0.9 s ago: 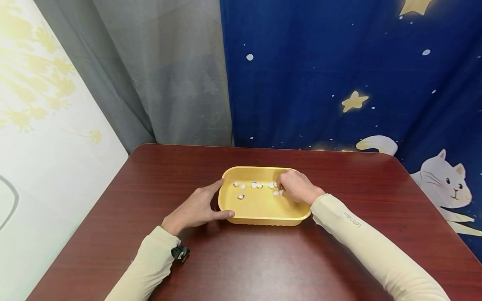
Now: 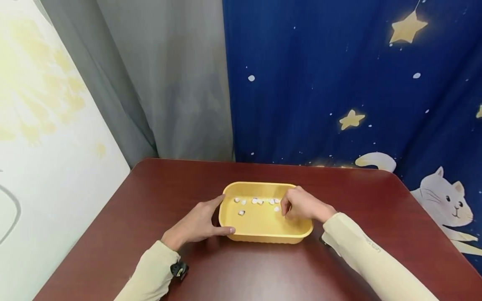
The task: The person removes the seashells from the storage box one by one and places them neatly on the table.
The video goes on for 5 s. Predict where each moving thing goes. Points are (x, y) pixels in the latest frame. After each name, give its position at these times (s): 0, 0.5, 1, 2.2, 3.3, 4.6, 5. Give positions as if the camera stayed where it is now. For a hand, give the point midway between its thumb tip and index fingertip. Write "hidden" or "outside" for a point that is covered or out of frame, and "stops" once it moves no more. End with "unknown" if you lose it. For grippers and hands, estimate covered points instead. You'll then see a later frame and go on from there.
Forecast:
small white seashell: (278, 211) (276, 215) (271, 219) (251, 237) (235, 263) (231, 265) (230, 264)
right hand: (284, 216) (272, 218) (266, 224) (244, 242) (233, 267) (226, 270) (226, 268)

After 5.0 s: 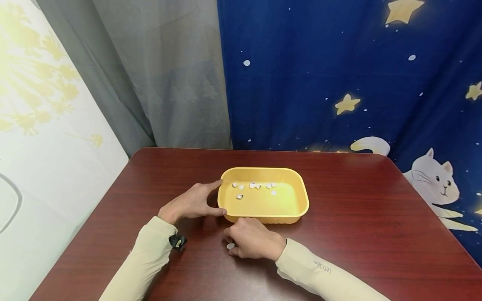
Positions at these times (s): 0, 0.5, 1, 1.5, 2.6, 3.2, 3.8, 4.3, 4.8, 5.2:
small white seashell: (268, 186) (268, 186) (268, 186) hidden hidden hidden (266, 193) (261, 193) (259, 195) (257, 200)
right hand: (227, 249) (230, 248) (240, 231) (251, 203) (265, 184) (266, 186) (261, 191) (255, 193) (253, 196) (252, 201)

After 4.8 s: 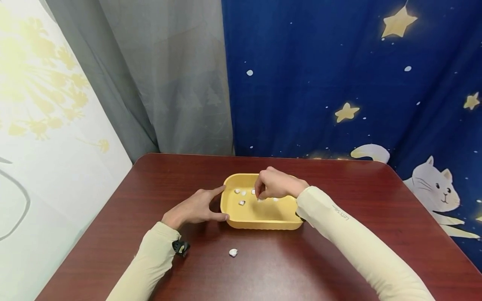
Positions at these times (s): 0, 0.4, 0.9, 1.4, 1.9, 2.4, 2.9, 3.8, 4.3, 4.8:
small white seashell: (261, 199) (259, 204) (256, 216) (248, 239) (248, 254) (246, 253) (246, 252) (244, 254) (243, 254) (240, 256)
right hand: (255, 200) (254, 205) (251, 216) (243, 239) (243, 255) (241, 256) (240, 253) (240, 252) (238, 254) (234, 254)

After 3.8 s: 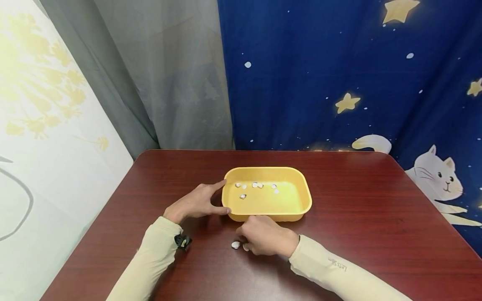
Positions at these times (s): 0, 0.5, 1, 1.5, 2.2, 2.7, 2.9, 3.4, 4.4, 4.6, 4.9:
right hand: (241, 246) (239, 248) (235, 248) (238, 250) (241, 245) (242, 243) (243, 245) (244, 241) (249, 188) (247, 185) (250, 183)

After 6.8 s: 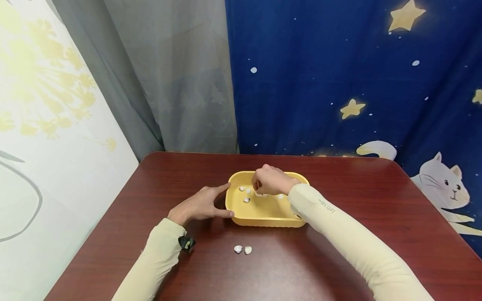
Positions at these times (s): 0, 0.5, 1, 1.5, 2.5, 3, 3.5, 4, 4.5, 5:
wide white seashell: (259, 194) (261, 197) (262, 200) (262, 213) (257, 241) (259, 248) stops
right hand: (254, 193) (255, 192) (258, 199) (256, 212) (253, 239) (257, 247) (257, 247) (257, 247) (256, 246) (259, 235)

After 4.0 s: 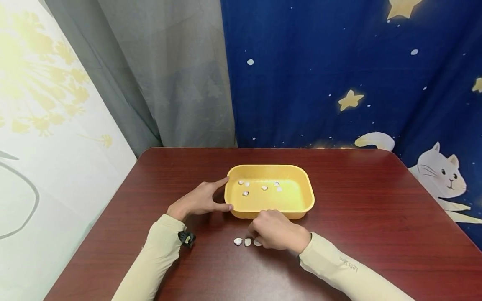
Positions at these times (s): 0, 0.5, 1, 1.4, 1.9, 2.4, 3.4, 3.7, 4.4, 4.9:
white seashell with dark edge: (241, 182) (241, 182) (241, 182) (241, 182) (241, 182) (241, 182) (239, 183) (239, 184) (245, 184) (254, 188)
right hand: (256, 240) (255, 239) (258, 229) (261, 213) (251, 197) (244, 188) (236, 185) (237, 186) (242, 185) (248, 192)

